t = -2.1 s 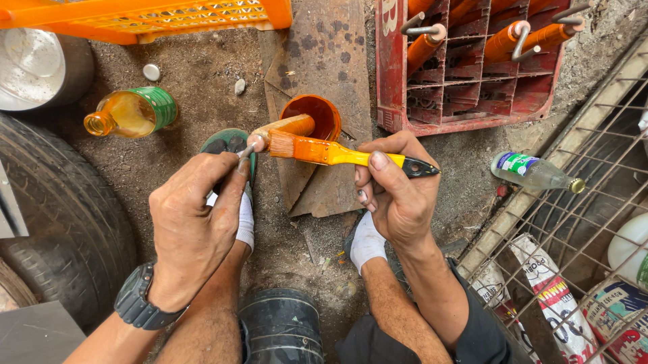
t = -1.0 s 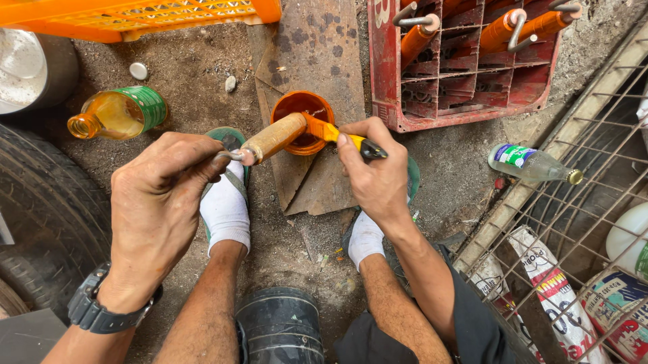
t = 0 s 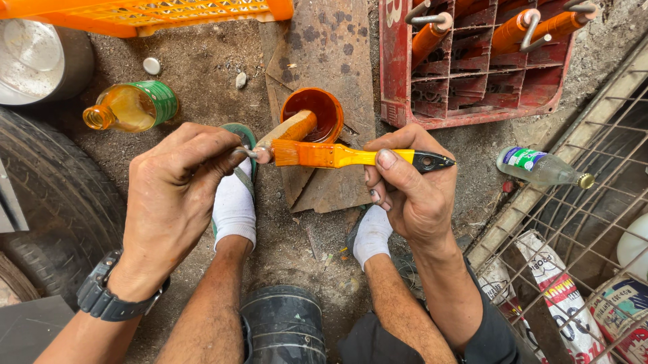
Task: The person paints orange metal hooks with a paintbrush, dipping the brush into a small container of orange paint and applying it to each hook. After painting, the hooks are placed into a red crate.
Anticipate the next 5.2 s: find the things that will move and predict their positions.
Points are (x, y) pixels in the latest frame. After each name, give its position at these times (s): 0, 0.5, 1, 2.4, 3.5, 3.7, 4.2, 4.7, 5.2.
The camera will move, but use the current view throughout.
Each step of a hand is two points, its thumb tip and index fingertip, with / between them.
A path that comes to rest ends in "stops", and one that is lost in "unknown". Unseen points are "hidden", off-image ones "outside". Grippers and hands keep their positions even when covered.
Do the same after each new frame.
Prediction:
yellow paintbrush with black tip: (359, 158) (351, 133) (354, 137) (347, 129) (360, 156) (360, 151) (348, 130) (340, 132) (357, 149)
metal hook with wooden handle: (279, 138) (276, 144) (275, 140) (281, 139) (292, 128) (293, 127) (275, 123) stops
left hand: (238, 158)/(237, 141) (240, 156)/(238, 133) (246, 147)/(238, 116) (247, 143)/(257, 115) (252, 158)/(280, 127) (253, 160)/(281, 129) (254, 172)/(278, 145) (255, 177)/(277, 156) (258, 195)/(282, 164)
right hand: (387, 155)/(380, 149) (352, 134)/(356, 131) (361, 136)/(358, 134) (345, 129)/(350, 126) (386, 152)/(374, 146) (386, 145)/(377, 142) (346, 129)/(352, 130) (338, 129)/(344, 127) (364, 150)/(359, 144)

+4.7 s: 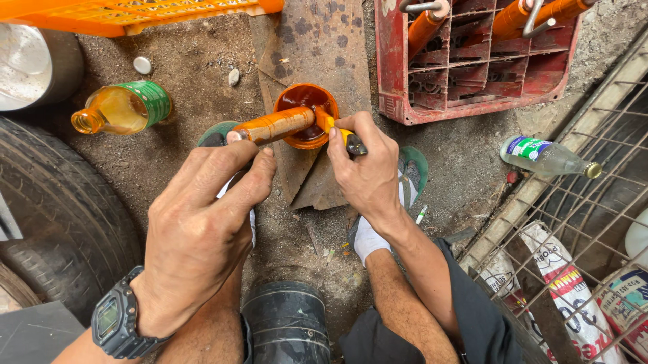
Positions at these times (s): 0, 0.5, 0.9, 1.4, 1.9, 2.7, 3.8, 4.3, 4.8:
yellow paintbrush with black tip: (338, 130) (356, 148) (357, 146) (371, 136) (386, 126) (391, 137) (364, 145) (369, 147) (368, 149)
metal hook with wooden handle: (267, 127) (269, 127) (271, 129) (271, 132) (261, 127) (233, 119) outside (491, 17) (480, 28)
left hand: (250, 181)/(271, 159) (254, 198)/(277, 167) (256, 213)/(279, 175) (258, 214)/(282, 176) (212, 150)/(235, 132) (103, 99)/(109, 86) outside outside unknown
right hand: (336, 127)/(342, 124) (363, 148)/(357, 143) (378, 145)/(367, 139) (385, 132)/(375, 129) (396, 126)/(391, 123) (406, 142)/(397, 131) (376, 154)/(367, 143) (375, 154)/(367, 145) (379, 153)/(371, 146)

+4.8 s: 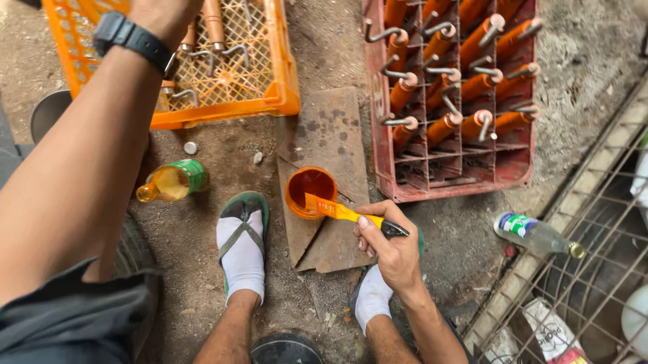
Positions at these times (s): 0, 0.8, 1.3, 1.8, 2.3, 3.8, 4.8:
yellow paintbrush with black tip: (355, 216) (348, 213) (343, 206) (340, 207) (340, 204) (358, 207) (344, 227)
metal hook with wooden handle: hidden hidden (235, 208) (280, 187) (278, 199) (282, 202) (282, 208)
right hand: (364, 220)/(359, 214) (356, 217)/(352, 211) (345, 210)/(348, 206) (339, 209)/(346, 204) (339, 206)/(345, 203) (362, 208)/(362, 204) (364, 229)/(358, 220)

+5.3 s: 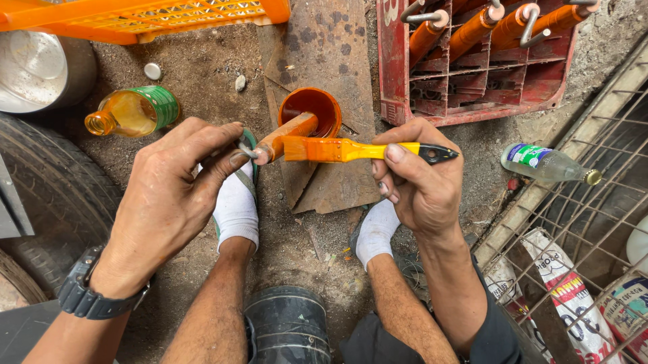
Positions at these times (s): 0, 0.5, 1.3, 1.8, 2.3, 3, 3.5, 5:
yellow paintbrush with black tip: (367, 152) (361, 155) (349, 126) (358, 145) (359, 157) (350, 126) (359, 138) (352, 132)
metal hook with wooden handle: (281, 138) (285, 137) (283, 137) (280, 137) (284, 134) (299, 127) (298, 126) (290, 138)
left hand: (244, 157)/(240, 130) (251, 163)/(248, 131) (251, 141)/(243, 91) (256, 141)/(251, 104) (260, 145)/(259, 111) (254, 163)/(288, 129) (259, 164)/(289, 134) (288, 215)/(304, 187)
right hand: (394, 149)/(383, 141) (395, 153)/(384, 145) (343, 126)/(351, 120) (373, 146)/(367, 141) (389, 154)/(378, 145) (349, 127)/(356, 122) (364, 137)/(359, 133) (349, 131)/(356, 130)

